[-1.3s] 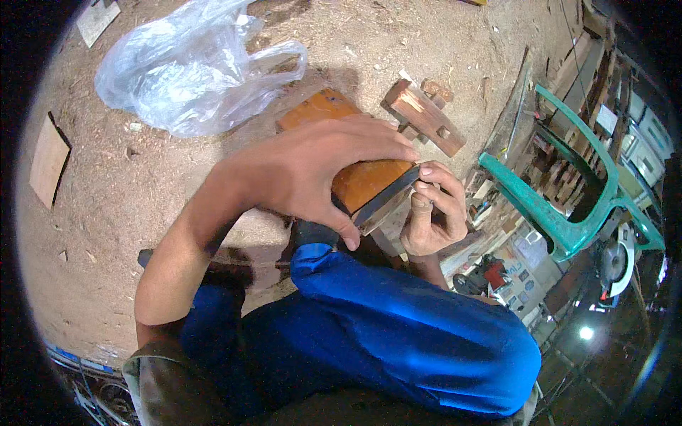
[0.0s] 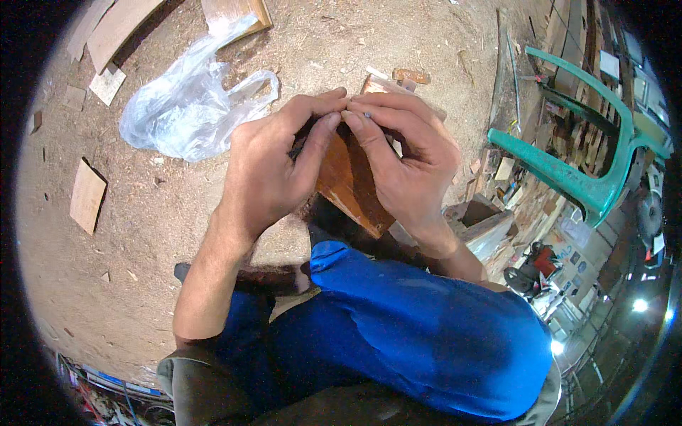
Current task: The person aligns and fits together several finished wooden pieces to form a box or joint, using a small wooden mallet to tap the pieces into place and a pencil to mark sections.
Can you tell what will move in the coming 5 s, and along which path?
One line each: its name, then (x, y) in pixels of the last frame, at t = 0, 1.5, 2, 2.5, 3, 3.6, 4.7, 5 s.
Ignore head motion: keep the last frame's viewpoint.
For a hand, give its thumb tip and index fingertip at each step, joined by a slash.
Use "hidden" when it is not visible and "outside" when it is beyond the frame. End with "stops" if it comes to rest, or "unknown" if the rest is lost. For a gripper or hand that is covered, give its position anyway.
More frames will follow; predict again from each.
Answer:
varnished orange-brown wooden board: (352, 181) (345, 180) (342, 173) (354, 191) (353, 189) (323, 199) (348, 186) (359, 183)
wooden board with pale face and dark end: (297, 148) hidden hidden hidden (340, 108) (315, 117) (341, 108) (348, 106)
small metal nail: (363, 115) (339, 115) (337, 106) (347, 131) (318, 143) hidden hidden hidden
left hand: (335, 119)/(339, 100) (324, 119)/(330, 100) (327, 110)/(331, 99) (333, 139)/(344, 121) (320, 144)/(331, 131) (276, 165)/(283, 158) (308, 150)/(325, 131) (315, 143)/(335, 122)
right hand: (357, 118)/(360, 107) (353, 128)/(355, 117) (350, 140)/(355, 103) (350, 141)/(349, 118) (352, 153)/(350, 124) (328, 192)/(325, 143) (348, 173)/(348, 127) (370, 151)/(361, 134)

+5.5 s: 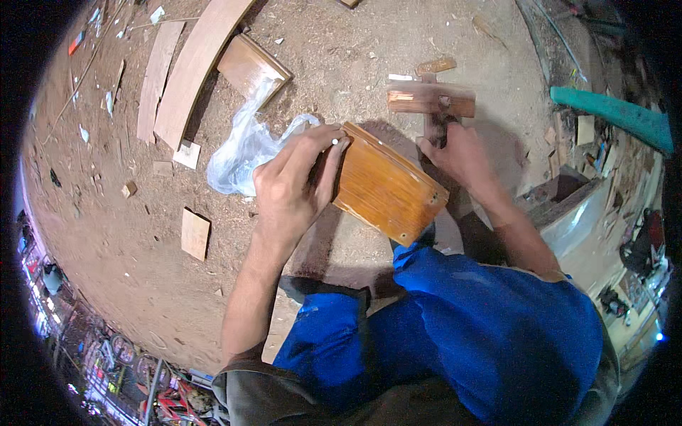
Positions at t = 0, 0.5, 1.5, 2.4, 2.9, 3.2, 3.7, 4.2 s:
varnished orange-brown wooden board: (388, 183) (379, 187) (380, 188) (382, 191) (378, 186) (374, 191) (379, 191) (375, 186)
wooden mallet: (432, 101) (474, 86) (484, 124) (475, 114) (534, 91) (453, 121) (483, 98) (517, 98)
small metal nail: (335, 141) (344, 136) hidden hidden (351, 125) stops
left hand: (341, 148)/(338, 136) (348, 148)/(341, 140) (354, 152)/(344, 140) (349, 148)/(339, 136) (351, 146)/(346, 135) stops
right hand: (423, 142)/(445, 141) (478, 153)/(477, 130) (490, 184)/(487, 164) (482, 175)/(485, 150) (493, 177)/(498, 143) (466, 183)/(473, 147) (480, 178)/(484, 140) (478, 175)/(481, 140)

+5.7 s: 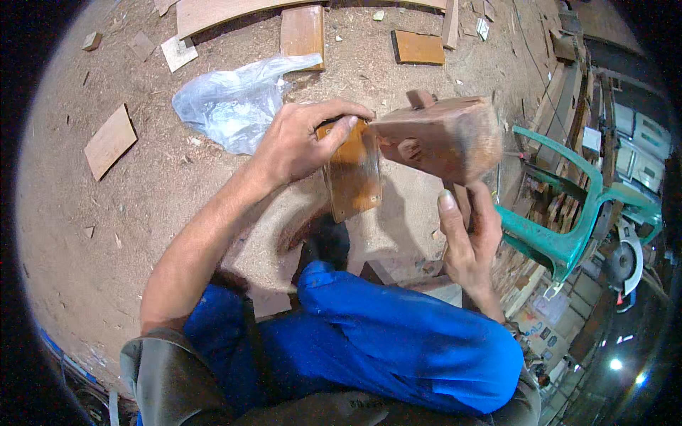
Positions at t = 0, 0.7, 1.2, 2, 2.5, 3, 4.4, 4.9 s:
varnished orange-brown wooden board: (353, 170) (362, 198) (359, 203) (365, 207) (365, 209) (364, 207) (361, 199) (358, 187)
wooden mallet: (439, 138) (445, 191) (464, 213) (478, 219) (496, 245) (461, 201) (437, 155) (417, 139)
small metal nail: hidden hidden (379, 171) (381, 165) (383, 168) (380, 164) (370, 147) (368, 135)
left hand: (356, 126)/(364, 115) (358, 179)/(366, 162) (364, 171)/(366, 158) (363, 163)/(374, 157) (368, 161)/(374, 157) (362, 152)/(368, 150) (350, 139)/(358, 139) (349, 123)/(358, 127)
right hand: (446, 203)/(452, 177) (441, 227)/(443, 220) (452, 243)/(445, 235) (463, 236)/(459, 221) (459, 242)/(457, 228) (456, 239)/(456, 227) (439, 202)/(436, 198) (423, 189)/(446, 171)

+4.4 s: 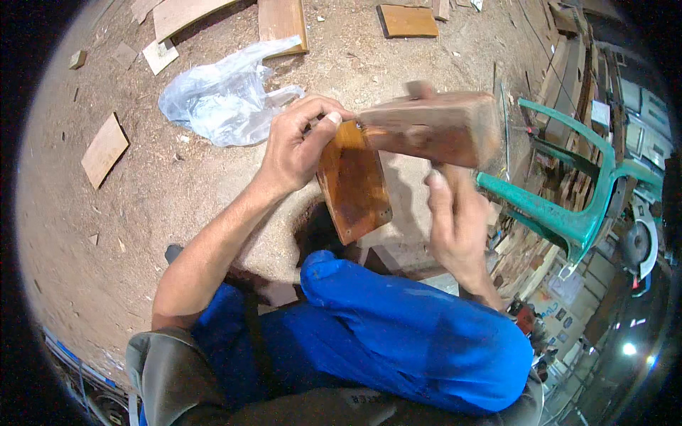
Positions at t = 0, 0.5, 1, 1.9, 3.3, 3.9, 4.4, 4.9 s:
varnished orange-brown wooden board: (354, 181) (350, 169) (389, 152) (377, 161) (342, 173) (342, 167) stops
wooden board with pale face and dark end: hidden hidden (357, 121) (321, 93) (298, 84) (287, 99) (289, 101) (297, 125)
wooden mallet: (432, 128) (411, 114) stops
left hand: (336, 118)/(346, 118) (333, 101)/(345, 105) (351, 98)/(364, 101) (318, 54)/(327, 40) (294, 44)/(287, 37) (275, 58)/(260, 52) (275, 57)/(263, 51) (252, 48)/(250, 36)
right hand: (439, 180)/(436, 176) (423, 167)/(448, 147) (380, 195)/(409, 128) (370, 191)/(391, 139) (348, 206)/(362, 159) (344, 197)/(359, 156) (344, 193)/(359, 155) (345, 191)/(359, 154)

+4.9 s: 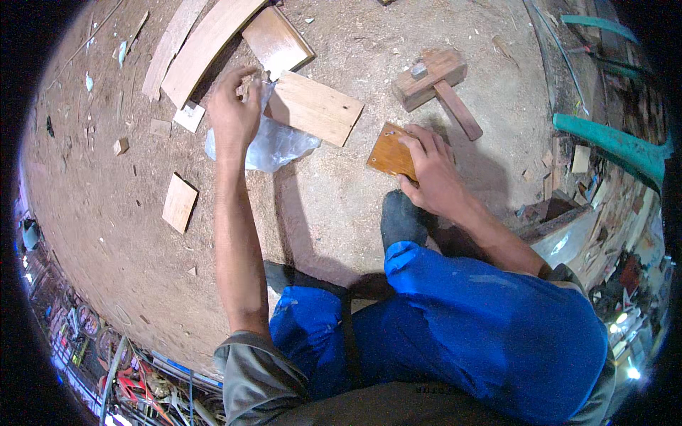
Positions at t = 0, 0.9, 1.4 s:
varnished orange-brown wooden board: (396, 152) (394, 166) (394, 171)
left hand: (260, 81)/(253, 71) (299, 70)/(259, 54) (294, 64)/(279, 36)
right hand: (407, 177)/(408, 136) (395, 151)/(397, 138) (396, 167)/(402, 156)

